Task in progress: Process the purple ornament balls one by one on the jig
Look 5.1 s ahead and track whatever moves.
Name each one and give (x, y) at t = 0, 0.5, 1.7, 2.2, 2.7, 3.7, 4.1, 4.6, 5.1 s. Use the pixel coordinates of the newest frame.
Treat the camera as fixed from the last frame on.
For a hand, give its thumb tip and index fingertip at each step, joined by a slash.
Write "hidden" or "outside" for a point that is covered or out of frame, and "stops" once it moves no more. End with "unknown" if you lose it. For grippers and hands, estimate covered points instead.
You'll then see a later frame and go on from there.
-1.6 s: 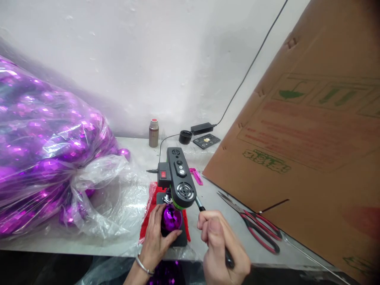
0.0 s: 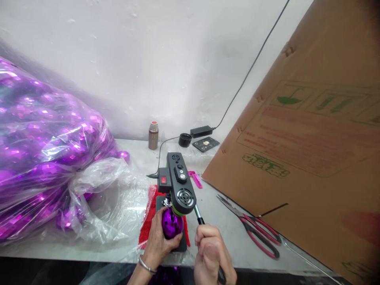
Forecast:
purple faceted ornament ball: (172, 223) (172, 221) (173, 262) hidden hidden hidden hidden hidden hidden
purple faceted ornament ball: hidden hidden hidden hidden (121, 198) (153, 218) (163, 221) (172, 222) (172, 222)
drill press lever with black grip: (208, 244) (207, 240) (212, 237) hidden hidden (214, 232) (213, 234) (213, 235) (210, 238)
left hand: (176, 232)/(166, 209) (177, 230)/(166, 208) (175, 270)/(167, 246) (100, 190)/(98, 184) (127, 199)/(120, 188) (153, 217)/(146, 208) (168, 226)/(155, 206) (175, 233)/(165, 209) (177, 230)/(166, 208)
right hand: (208, 240)/(198, 258) (207, 239)/(197, 256) (207, 228)/(198, 249) unknown

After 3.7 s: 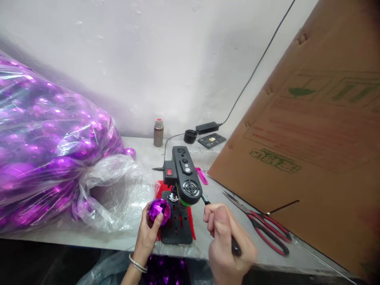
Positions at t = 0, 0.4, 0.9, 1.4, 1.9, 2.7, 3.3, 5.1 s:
purple faceted ornament ball: (159, 212) (169, 215) (178, 217) (178, 217) (179, 217) (178, 217) (179, 218) hidden
drill press lever with black grip: (220, 225) (220, 226) (221, 227) (217, 230) (215, 232) (214, 233) (214, 234) (216, 223)
clear plastic bag of purple ornaments: (53, 151) (53, 151) (53, 151) (53, 151) (53, 151) (53, 151) (53, 151) outside
left hand: (159, 211)/(153, 202) (174, 220)/(161, 200) (181, 226)/(171, 204) (183, 224)/(172, 203) (181, 226)/(173, 203) (180, 225)/(173, 204) (181, 225)/(174, 203) (45, 211)/(3, 230)
right hand: (215, 210)/(209, 235) (215, 211)/(208, 235) (214, 214)/(207, 234) (213, 222)/(204, 242) (216, 225)/(205, 246) (216, 230)/(203, 245) (216, 233)/(203, 247) (136, 213)/(137, 200)

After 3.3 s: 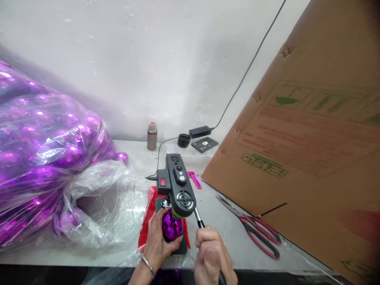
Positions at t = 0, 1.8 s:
drill press lever with black grip: (208, 246) (210, 236)
clear plastic bag of purple ornaments: (46, 159) outside
left hand: (175, 233)/(167, 210) (20, 227)/outside
right hand: (210, 246)/(197, 261) (127, 224)/(128, 209)

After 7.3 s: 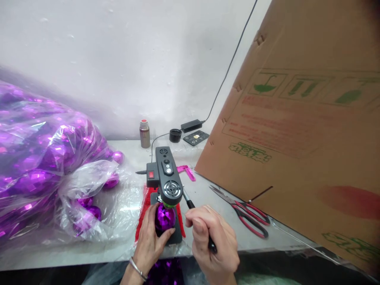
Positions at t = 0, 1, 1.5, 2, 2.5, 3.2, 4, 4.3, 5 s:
drill press lever with black grip: (199, 222) (202, 224) (200, 229) (199, 230) (199, 231) (199, 230) (202, 221) (199, 224) (200, 225)
left hand: (168, 224)/(157, 204) (172, 226)/(162, 203) (175, 226)/(164, 205) (175, 227)/(165, 205) (175, 227)/(165, 205) (175, 225)/(165, 202) (173, 230)/(160, 207) (145, 252)/(143, 234) (132, 193)/(118, 187)
right hand: (196, 220)/(184, 224) (193, 219)/(184, 222) (193, 223)/(179, 220) (194, 228)/(179, 228) (192, 231)/(179, 229) (193, 228)/(179, 232) (194, 209)/(184, 226) (192, 216)/(183, 230) (191, 217)/(182, 230)

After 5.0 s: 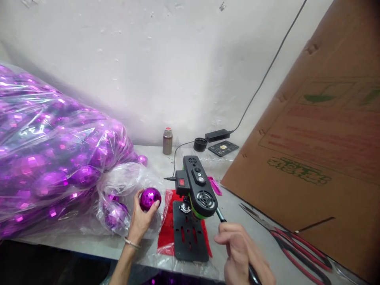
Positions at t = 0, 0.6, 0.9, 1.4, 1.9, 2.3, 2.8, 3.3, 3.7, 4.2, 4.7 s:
purple faceted ornament ball: (150, 199) (165, 222) (165, 222) (182, 226) (192, 232) (192, 231) stops
left hand: (156, 197)/(142, 189) (161, 223)/(159, 207) (171, 219)/(157, 207) (189, 235)/(176, 209) (198, 241)/(185, 214) (200, 240)/(184, 214) stops
right hand: (230, 234)/(218, 246) (233, 231)/(221, 249) (232, 227)/(220, 245) (233, 225)/(223, 245) (233, 227)/(222, 245) (233, 237)/(218, 248) (235, 243)/(215, 250) (233, 245)/(215, 252) (231, 247)/(214, 254) (236, 247)/(216, 255) (235, 245)/(218, 254)

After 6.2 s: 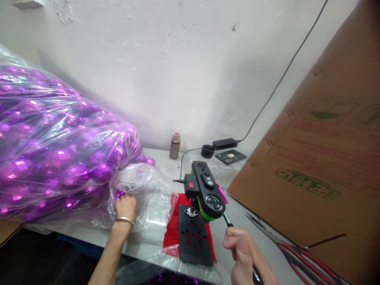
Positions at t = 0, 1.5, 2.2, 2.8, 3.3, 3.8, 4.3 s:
purple faceted ornament ball: (122, 197) (185, 227) (196, 233) stops
drill press lever with black grip: (241, 248) (251, 242) (251, 242) (249, 247) (244, 250) stops
left hand: (135, 201)/(134, 198) (190, 229)/(176, 211) (200, 247)/(190, 218) (207, 242)/(190, 216) stops
right hand: (235, 238)/(228, 253) (244, 222)/(236, 245) (244, 226)/(234, 246) (244, 235)/(231, 252) (244, 242)/(227, 255) (244, 243)/(228, 258) (248, 243)/(234, 266)

